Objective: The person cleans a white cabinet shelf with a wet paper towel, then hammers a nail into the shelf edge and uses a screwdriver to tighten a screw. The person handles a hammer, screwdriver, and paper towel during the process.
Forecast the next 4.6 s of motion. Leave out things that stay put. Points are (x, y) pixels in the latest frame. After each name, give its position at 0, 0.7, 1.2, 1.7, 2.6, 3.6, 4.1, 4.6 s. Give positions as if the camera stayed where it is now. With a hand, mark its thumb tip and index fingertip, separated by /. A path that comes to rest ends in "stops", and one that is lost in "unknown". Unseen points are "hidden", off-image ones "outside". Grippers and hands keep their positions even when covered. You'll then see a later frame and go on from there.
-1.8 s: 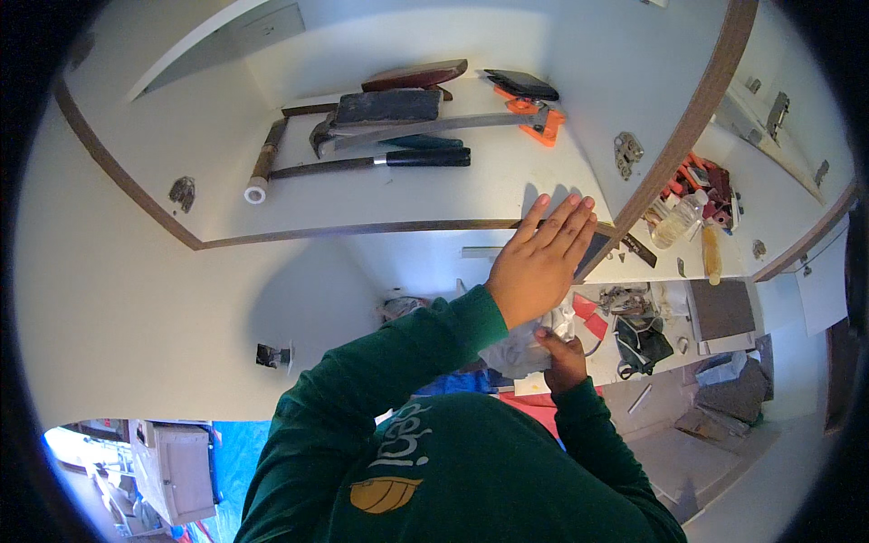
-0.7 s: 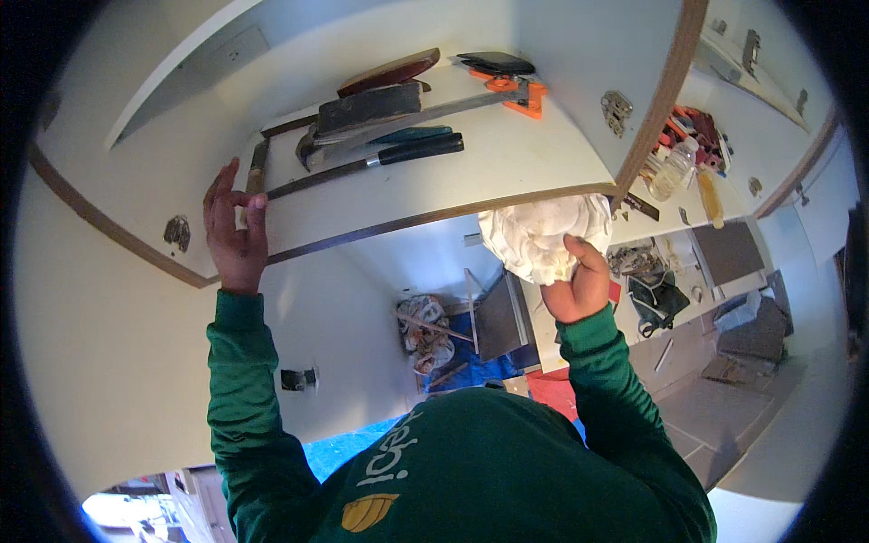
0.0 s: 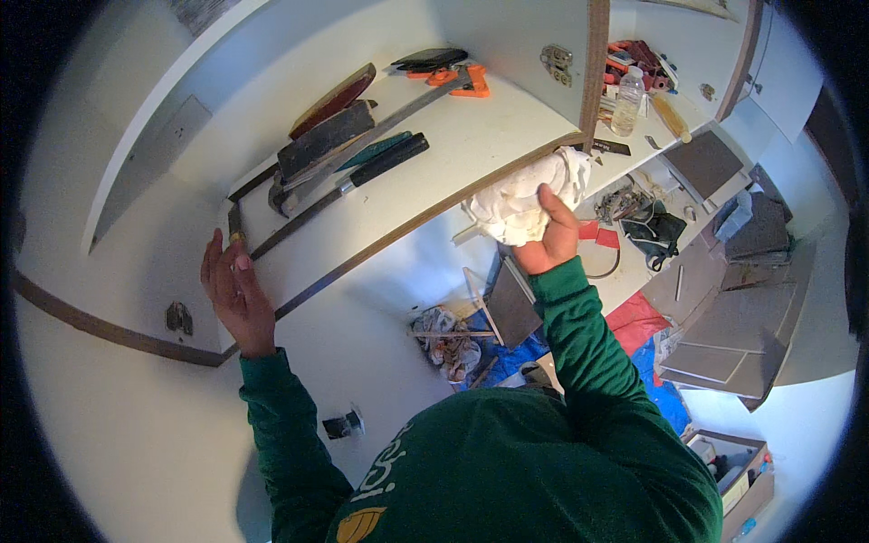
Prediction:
white crumpled cloth: (524, 198) (519, 198) (481, 221) (527, 186) (437, 251) (324, 324) (387, 279) (515, 184)
right hand: (544, 190)/(523, 165) (552, 184)/(529, 159) (495, 213)/(488, 187) (525, 176)/(522, 165) (445, 233)/(438, 230) (332, 303)/(331, 296) (405, 260)/(406, 248) (524, 164)/(523, 172)

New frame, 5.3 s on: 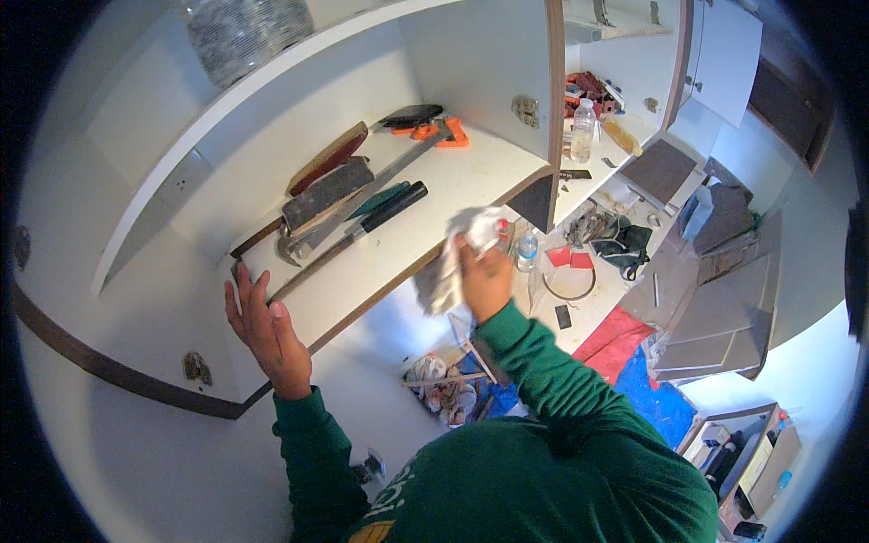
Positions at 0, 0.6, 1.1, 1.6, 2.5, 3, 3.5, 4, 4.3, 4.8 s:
white crumpled cloth: (452, 258) (409, 293) (359, 339) (551, 353) (599, 338) (594, 332) (602, 326) (597, 321) (601, 316) (612, 301)
left hand: (274, 304)/(267, 274) (265, 307)/(260, 279) (264, 311)/(258, 282) (393, 340)/(395, 313) (413, 298)/(411, 279) (411, 281)/(413, 279) (433, 274)/(444, 270) (415, 282)/(416, 270) (420, 276)/(422, 267) (418, 270)/(425, 262)
right hand: (459, 236)/(465, 254) (426, 266)/(428, 266) (366, 331)/(371, 330) (550, 346)/(555, 347) (595, 347)/(602, 339) (592, 338)/(602, 331) (597, 337)/(606, 331) (594, 331)/(607, 326) (598, 327)/(609, 323) (610, 317)/(622, 309)

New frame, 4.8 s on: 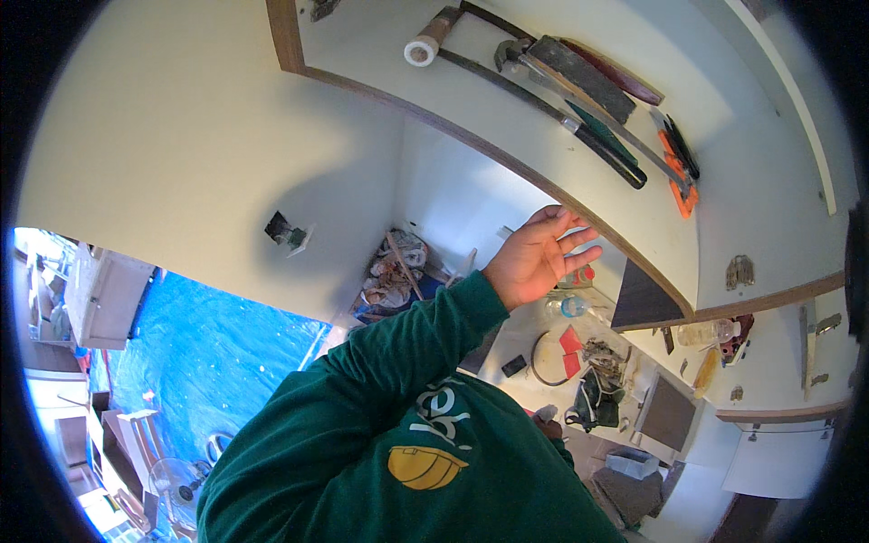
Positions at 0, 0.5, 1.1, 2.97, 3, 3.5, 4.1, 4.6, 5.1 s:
white crumpled cloth: (545, 414) (549, 413) (526, 392) (512, 393) (511, 392) (516, 383) (612, 291) (606, 281) (611, 303)
left hand: (558, 210)/(570, 216) (591, 241)/(599, 230) (556, 223)/(564, 206) (645, 305)/(649, 288) (647, 306)/(651, 290) (640, 299)/(646, 280) (502, 251)/(516, 277) (572, 312)/(589, 277) (616, 293)/(635, 298)
right hand: (529, 417)/(538, 426) (535, 418)/(541, 424) (529, 393)/(531, 395) (520, 388)/(519, 387) (520, 388)/(518, 386) (533, 377)/(531, 374) (639, 307)/(634, 298) (634, 293)/(639, 277) (607, 355)/(603, 342)

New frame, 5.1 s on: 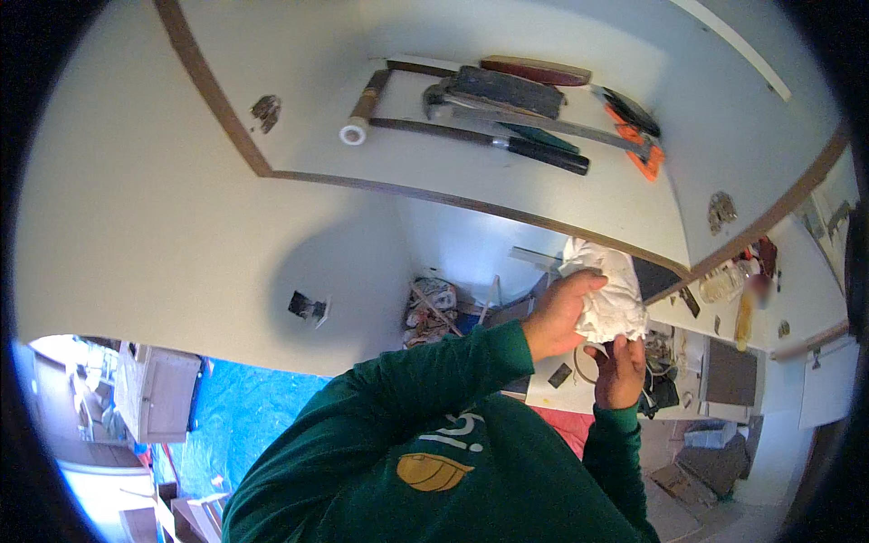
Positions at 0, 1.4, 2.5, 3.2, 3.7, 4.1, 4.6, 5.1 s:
white crumpled cloth: (607, 289) (309, 205) (322, 202) (522, 271) (642, 302) (494, 272) (595, 219) (633, 195)
left hand: (602, 279)/(626, 276) (289, 185)/(293, 172) (303, 180)/(308, 169) (500, 251)/(534, 243) (622, 265)/(650, 265) (465, 282)/(469, 243) (578, 282)/(622, 243) (642, 240)/(638, 206)
right hand: (620, 339)/(616, 328) (553, 414)/(558, 415) (558, 429)/(560, 424) (554, 434)/(557, 429) (553, 445)/(557, 442) (547, 448)/(550, 451) (544, 429)/(545, 430) (543, 439)/(546, 440)

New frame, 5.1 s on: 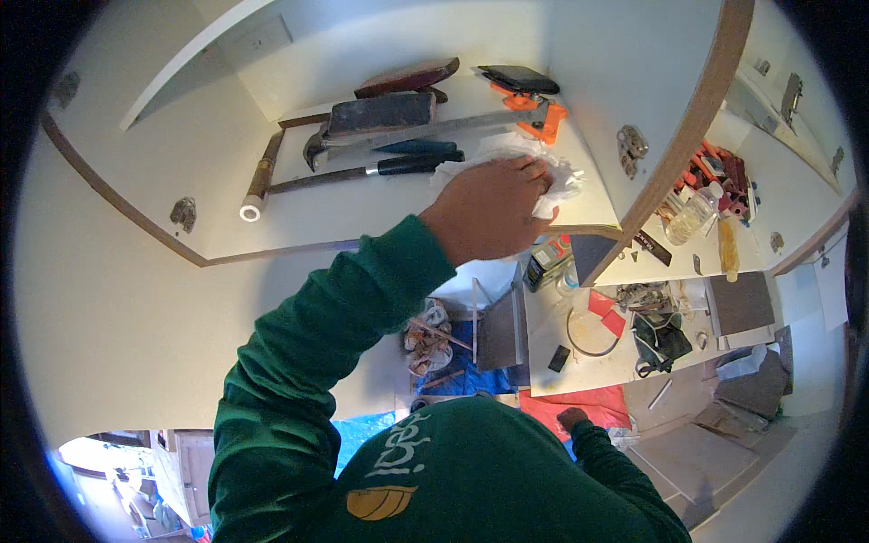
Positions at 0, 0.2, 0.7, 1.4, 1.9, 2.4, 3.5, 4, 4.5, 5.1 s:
white crumpled cloth: (523, 170) (505, 177) (521, 174) (537, 154) (536, 146) (539, 150) (549, 142) (532, 146) (514, 198) (487, 295)
left hand: (546, 215)/(536, 179) (532, 226)/(528, 183) (540, 216)/(536, 174) (554, 187)/(548, 162) (555, 184)/(548, 159) (557, 184)/(548, 160) (551, 170)/(538, 153) (547, 178)/(535, 159) (499, 178)/(488, 207) (432, 244)/(472, 267)
right hand: (557, 424)/(560, 423) (550, 420)/(553, 420) (548, 423)/(549, 422) (546, 428)/(549, 424) (545, 432)/(548, 426) (546, 423)/(550, 417) (546, 427)/(549, 424) (542, 428)/(545, 425) (533, 373)/(528, 374) (531, 301)/(523, 248)

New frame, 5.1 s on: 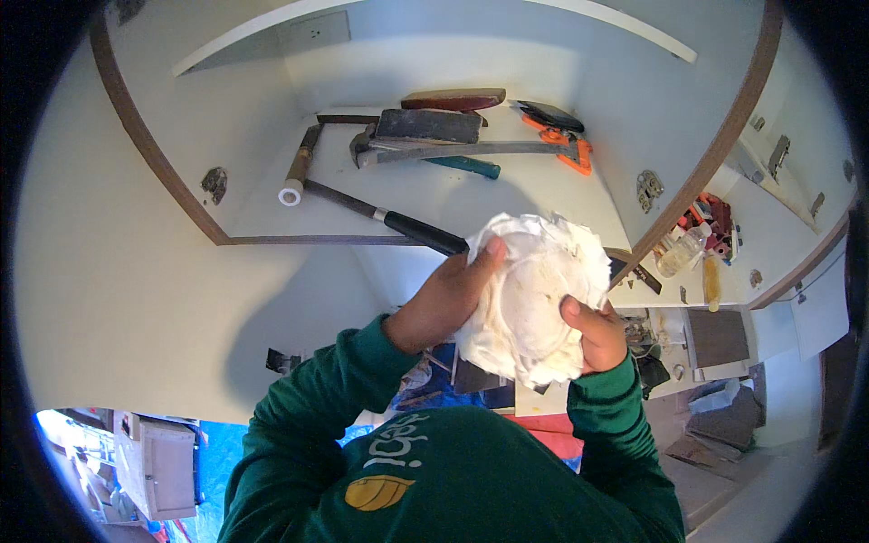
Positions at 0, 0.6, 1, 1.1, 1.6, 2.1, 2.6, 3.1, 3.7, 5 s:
white crumpled cloth: (532, 296) (657, 290) (609, 242) (600, 241) (591, 254) (595, 251) (589, 259) (590, 253) (594, 263) (593, 260)
long metal file with black handle: (380, 214) (374, 205) (380, 187) (379, 186) (369, 185) stops
left hand: (496, 245)/(517, 273) (446, 244)/(454, 219) (453, 205)/(456, 188) (452, 203)/(456, 184) (451, 201)/(456, 179) (454, 202)/(458, 177) (451, 198)/(455, 166) (448, 196)/(453, 164) (445, 195)/(450, 159) (445, 195)/(449, 157)
right hand: (573, 301)/(560, 260) (704, 262)/(701, 244) (577, 193)/(585, 162) (566, 197)/(571, 166) (559, 204)/(569, 184) (571, 204)/(575, 186) (567, 210)/(556, 192) (569, 207)/(570, 187) stops

